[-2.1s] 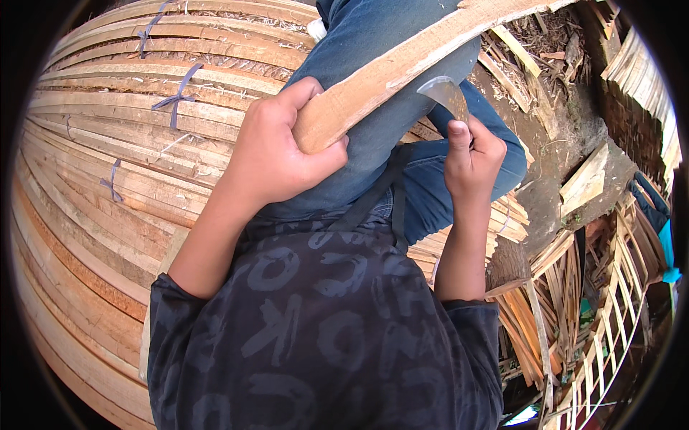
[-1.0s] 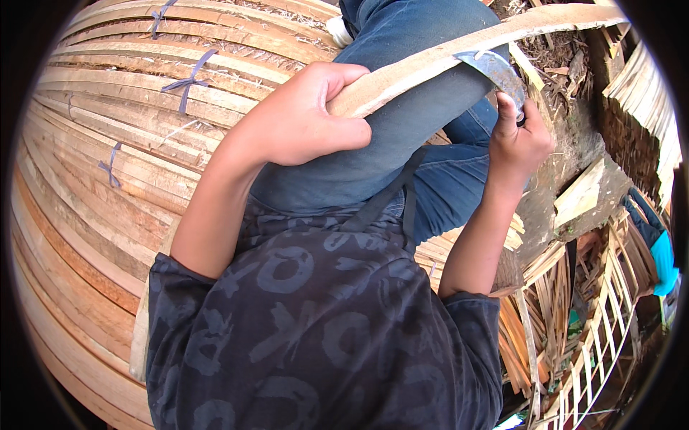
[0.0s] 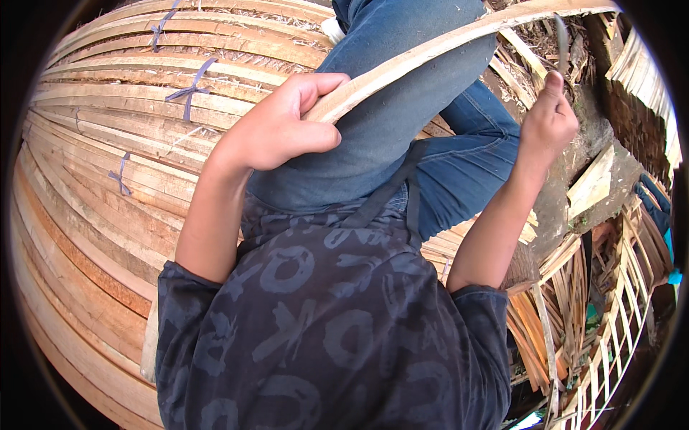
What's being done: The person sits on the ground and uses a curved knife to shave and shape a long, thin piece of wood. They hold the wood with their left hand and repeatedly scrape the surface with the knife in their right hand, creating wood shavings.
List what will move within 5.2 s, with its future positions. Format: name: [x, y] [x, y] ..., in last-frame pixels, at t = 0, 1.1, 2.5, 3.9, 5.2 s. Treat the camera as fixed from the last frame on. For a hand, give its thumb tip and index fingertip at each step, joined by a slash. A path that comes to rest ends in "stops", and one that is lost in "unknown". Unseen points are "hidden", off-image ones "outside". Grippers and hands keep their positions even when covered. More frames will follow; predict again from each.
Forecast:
long thin wooden strip: [441, 44] [445, 59] [429, 68] [391, 60] [390, 56]
curved knife: [563, 54] [517, 62] [513, 70] [454, 51] [451, 59]
left hand: [332, 143]/[342, 116] [344, 166]/[341, 135] [352, 159]/[344, 135] [326, 130]/[328, 124] [323, 127]/[318, 119]
right hand: [543, 80]/[535, 111] [504, 76]/[525, 111] [500, 89]/[528, 110] [443, 72]/[488, 94] [439, 85]/[468, 113]

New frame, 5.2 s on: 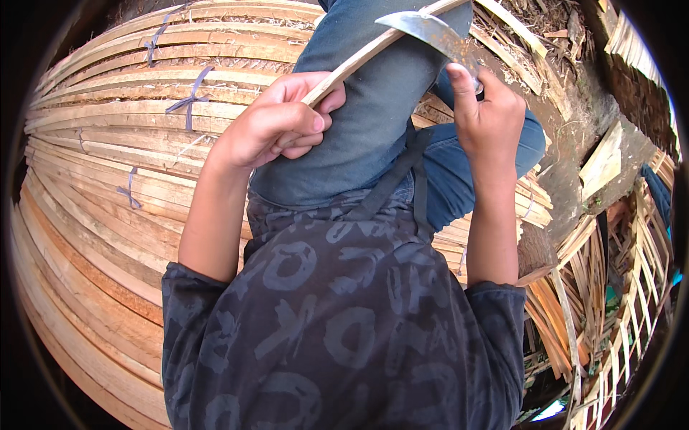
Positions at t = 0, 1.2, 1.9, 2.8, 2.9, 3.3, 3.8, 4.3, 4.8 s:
long thin wooden strip: [382, 42] [383, 41] [378, 48] [354, 54] [345, 49] [355, 33] [370, 26] [369, 43] [374, 51]
curved knife: [447, 41] [564, 43] [469, 29] [515, 54] [498, 60] [467, 66] [406, 73] [386, 95] [468, 36]
left hand: [321, 120]/[315, 113] [318, 109]/[327, 119] [328, 105]/[338, 117] [302, 94]/[319, 113] [289, 80]/[315, 111] [298, 88]/[329, 120] [333, 110]/[324, 137] [350, 141]/[338, 157] [351, 156]/[350, 167]
right hand: [437, 67]/[470, 95] [551, 62]/[547, 93] [454, 41]/[488, 66] [512, 74]/[507, 109] [491, 79]/[487, 111] [453, 95]/[463, 102] [416, 107]/[432, 108] [387, 117]/[435, 126] [468, 62]/[503, 90]

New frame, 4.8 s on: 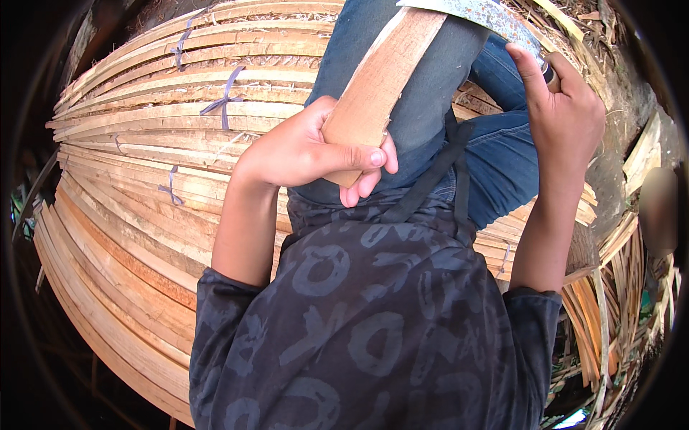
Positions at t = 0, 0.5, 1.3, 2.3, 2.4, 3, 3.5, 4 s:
long thin wooden strip: [401, 45] [395, 46] [395, 56] [395, 39] [396, 32] [408, 46] [405, 40] [419, 49]
curved knife: [501, 21] [433, 102] [498, 26] [467, 51] [466, 45] [518, 37] [424, 83] [569, 11]
left hand: [385, 159]/[386, 169] [371, 154]/[388, 149] [378, 158]/[396, 155] [390, 147]/[399, 146] [392, 148]/[401, 150] [383, 158]/[392, 160] [367, 140]/[373, 142] [368, 143]/[373, 142]
right hand: [504, 52]/[544, 81] [434, 128]/[494, 142] [496, 65]/[538, 86] [472, 72]/[525, 74] [486, 59]/[534, 59] [522, 67]/[542, 88] [424, 114]/[476, 121] [554, 37]/[558, 69]

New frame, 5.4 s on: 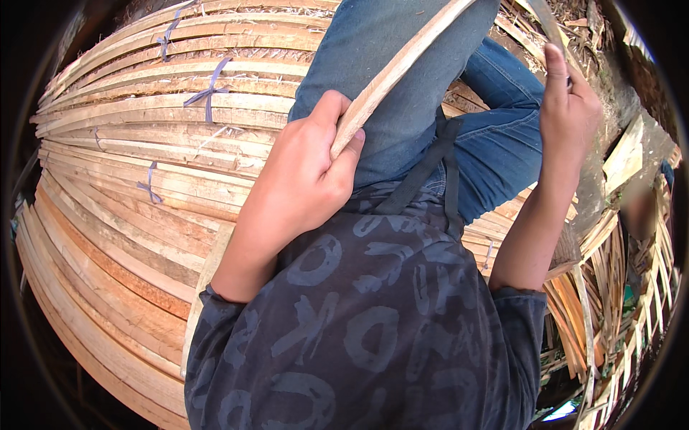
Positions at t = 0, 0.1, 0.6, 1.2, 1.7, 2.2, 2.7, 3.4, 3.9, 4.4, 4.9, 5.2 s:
long thin wooden strip: [418, 45] [415, 46] [427, 20] [421, 31] [422, 31] [420, 40] [445, 29] outside [469, 6] [468, 9] [473, 6] [458, 8]
curved knife: [549, 27] [611, 55] [444, 55] [499, 33] [475, 16] [478, 24] [518, 15] [486, 41] [547, 30] [564, 22] [566, 32] [483, 49]
left hand: [353, 128]/[348, 126] [349, 133]/[344, 133] [360, 120]/[341, 128] [360, 121]/[346, 124] [365, 121]/[348, 125] [364, 120]/[349, 124] [365, 116]/[351, 121] [369, 130]/[327, 119] [383, 126]/[333, 114] [385, 127]/[333, 112] [369, 127]/[330, 113] [351, 129]/[322, 107]
right hand: [534, 58]/[552, 94] [600, 77]/[593, 112] [447, 84]/[488, 110] [487, 60]/[524, 95] [461, 54]/[508, 66] [469, 61]/[518, 79] [504, 35]/[539, 60] [488, 97]/[502, 68] [539, 78]/[551, 71] [560, 64]/[568, 59] [557, 71]/[545, 79] [488, 86]/[473, 116]

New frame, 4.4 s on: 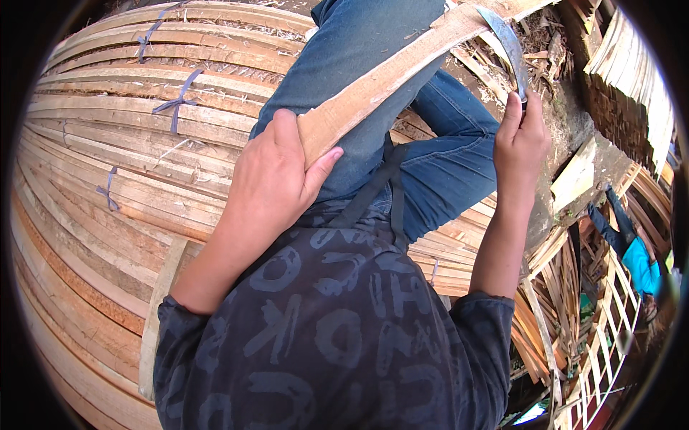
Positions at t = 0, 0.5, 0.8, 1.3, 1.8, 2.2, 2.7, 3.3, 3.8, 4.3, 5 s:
long thin wooden strip: [425, 49] [431, 46] [417, 47] [420, 56] [405, 67] [418, 61] [422, 52] [457, 27] [464, 23] [459, 21] [466, 19]
curved knife: [515, 59] [514, 68] [434, 85] [415, 114] [472, 79] [541, 104] [429, 98] [491, 85] [436, 98] [524, 58] [521, 62]
left hand: [339, 150]/[294, 135] [325, 150]/[292, 135] [308, 151]/[285, 129] [342, 147]/[292, 132] [349, 145]/[296, 132] [348, 146]/[296, 133] [351, 144]/[298, 133] [347, 141]/[301, 129] [347, 143]/[299, 130] [345, 141]/[299, 127] [341, 141]/[295, 130]
right hand: [504, 97]/[513, 92] [500, 103]/[488, 110] [433, 117]/[418, 143] [419, 149]/[444, 155] [477, 115]/[495, 126] [531, 129]/[523, 141] [439, 130]/[462, 145] [491, 116]/[496, 131] [441, 120]/[467, 133] [523, 80]/[530, 101] [513, 96]/[520, 95]

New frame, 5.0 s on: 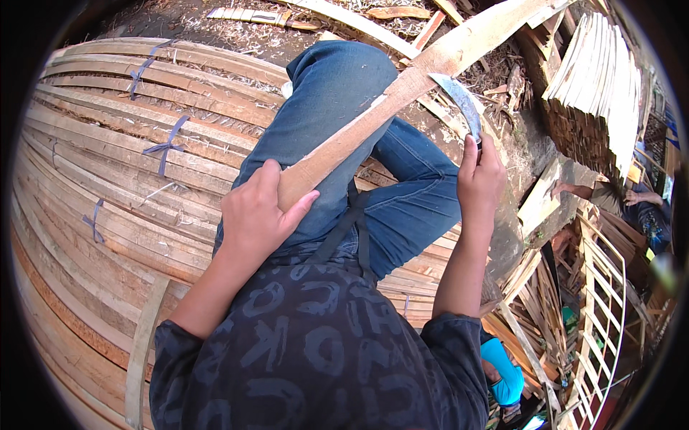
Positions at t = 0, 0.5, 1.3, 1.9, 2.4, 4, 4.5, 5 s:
long thin wooden strip: [418, 80] [395, 76] [358, 82] [390, 98] [394, 99] [366, 111] [352, 96] [397, 73]
curved knife: [468, 110] [408, 155] [380, 160] [345, 151] [398, 127] [530, 181] [423, 142] [363, 130]
left hand: [312, 194]/[273, 184] [267, 196]/[239, 179] [236, 194]/[226, 200] [291, 195]/[278, 205] [294, 194]/[282, 200] [284, 191]/[272, 197] [254, 203]/[257, 203] [271, 195]/[268, 198]
right hand: [460, 141]/[468, 139] [398, 180]/[411, 173] [373, 192]/[386, 177] [354, 186]/[361, 179] [400, 153]/[410, 150] [515, 189]/[521, 190] [413, 171]/[418, 161] [377, 162]/[393, 141]

